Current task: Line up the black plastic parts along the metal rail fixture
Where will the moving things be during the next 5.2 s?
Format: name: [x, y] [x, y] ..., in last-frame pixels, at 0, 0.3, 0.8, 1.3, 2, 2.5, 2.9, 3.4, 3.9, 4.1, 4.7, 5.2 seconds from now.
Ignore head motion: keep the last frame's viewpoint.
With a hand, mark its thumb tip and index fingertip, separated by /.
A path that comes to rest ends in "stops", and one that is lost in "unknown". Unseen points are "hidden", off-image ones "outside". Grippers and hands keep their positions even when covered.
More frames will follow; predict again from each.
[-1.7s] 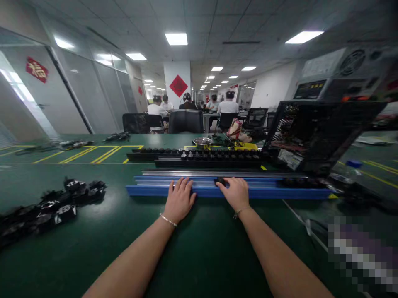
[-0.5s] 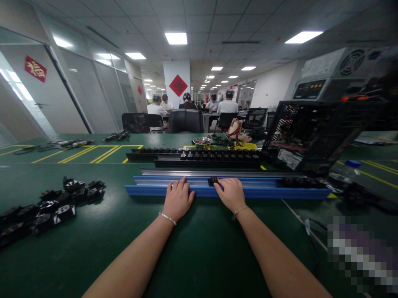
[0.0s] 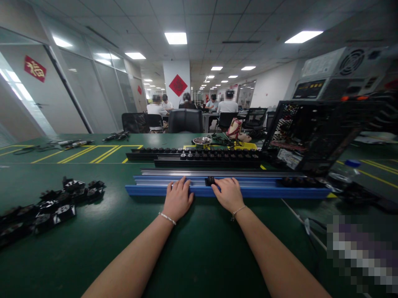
black plastic part: [210, 180] [208, 181] [204, 181] [202, 181] [200, 180] [194, 181] [192, 180] [186, 181] [181, 180] [179, 180] [175, 180] [175, 180]
left hand: [192, 193]/[191, 181] [191, 193]/[190, 180] [191, 195]/[193, 179] [193, 198]/[202, 182] [193, 198]/[202, 181] [194, 198]/[202, 181] [194, 198]/[199, 181] [192, 195]/[190, 181] [195, 192]/[186, 179] [193, 191]/[185, 179] [189, 189]/[181, 178] [186, 187]/[182, 178]
right hand: [213, 184]/[213, 182] [211, 186]/[211, 181] [207, 192]/[209, 180] [207, 194]/[206, 180] [206, 195]/[205, 181] [205, 196]/[200, 185] [207, 194]/[205, 182] [207, 194]/[207, 187] stops

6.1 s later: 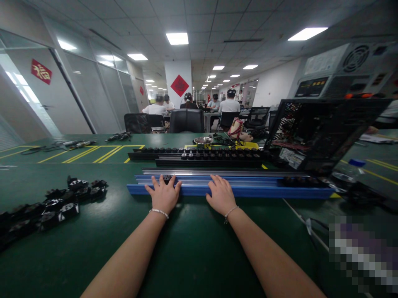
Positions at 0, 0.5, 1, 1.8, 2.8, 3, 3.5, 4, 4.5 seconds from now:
black plastic part: [167, 178] [166, 178] [164, 178] [158, 179] [153, 178] [151, 177] [147, 177] [142, 177] [137, 177]
left hand: [180, 183]/[174, 175] [177, 183]/[174, 175] [175, 182]/[172, 175] [168, 179]/[166, 175] [162, 178]/[161, 176] [161, 178]/[160, 176] [155, 178]/[154, 176] [151, 177]/[149, 176] [146, 177]/[145, 175]

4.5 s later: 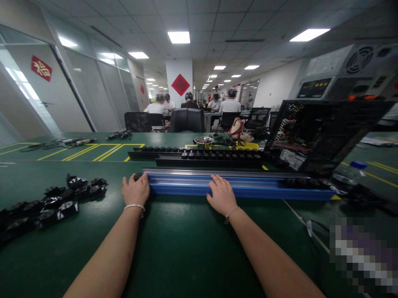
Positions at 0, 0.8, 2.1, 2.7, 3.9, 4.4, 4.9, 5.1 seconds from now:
black plastic part: [137, 176] [132, 177] hidden [98, 196] stops
black plastic part: [290, 182] [290, 182] [290, 182] [290, 182] [287, 180] [284, 180] [278, 180] [276, 180]

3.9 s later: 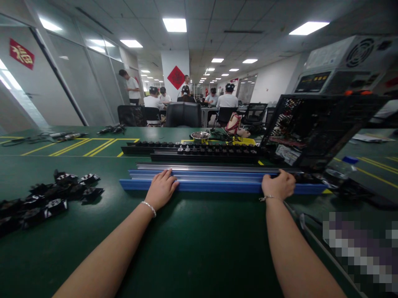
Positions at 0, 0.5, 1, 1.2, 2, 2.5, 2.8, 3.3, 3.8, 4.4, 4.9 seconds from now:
black plastic part: [283, 175] [280, 175] [274, 175] [272, 175] [262, 174] [254, 174] [252, 175] [248, 175] [244, 175] [240, 175] [235, 175]
right hand: [269, 177]/[279, 171] [271, 177]/[280, 171] [268, 176]/[276, 173] [266, 176]/[272, 174] [257, 175]/[261, 174] [248, 174]/[253, 174] [247, 175]/[251, 174] [243, 175]/[247, 174] [239, 175]/[243, 175] [235, 175]/[240, 172] [230, 174]/[235, 173]

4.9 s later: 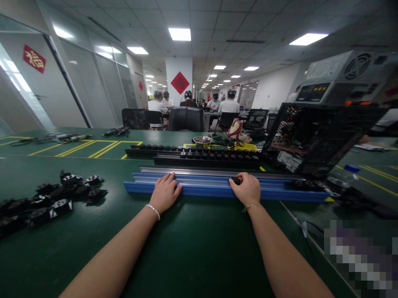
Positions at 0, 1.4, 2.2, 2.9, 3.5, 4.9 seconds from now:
black plastic part: [237, 180] [228, 181] [221, 181] [217, 181] [212, 181] [201, 180]
left hand: [181, 186]/[178, 186] [182, 186]/[179, 187] [182, 186]/[179, 187] [182, 186]/[179, 185] [182, 187]/[182, 179] [186, 199]/[198, 185]
right hand: [232, 179]/[237, 178] [234, 176]/[234, 186] [229, 178]/[228, 186] [224, 180]/[224, 187] [220, 183]/[218, 188] [214, 189]/[207, 184]

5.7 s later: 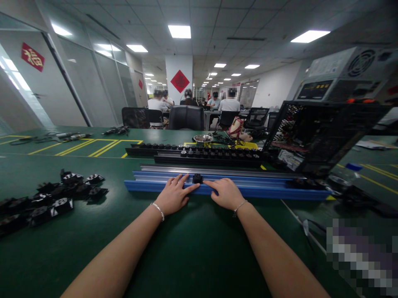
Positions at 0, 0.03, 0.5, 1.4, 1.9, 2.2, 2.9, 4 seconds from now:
black plastic part: [198, 179] [197, 179] [193, 178] [186, 177] [183, 177] [180, 177] [176, 177] [168, 176]
left hand: [187, 198]/[198, 184] [187, 198]/[198, 184] [187, 196]/[199, 182] [188, 191]/[193, 178] [188, 192]/[189, 178] [193, 189]/[186, 177] [189, 186]/[182, 175] [183, 184]/[175, 173]

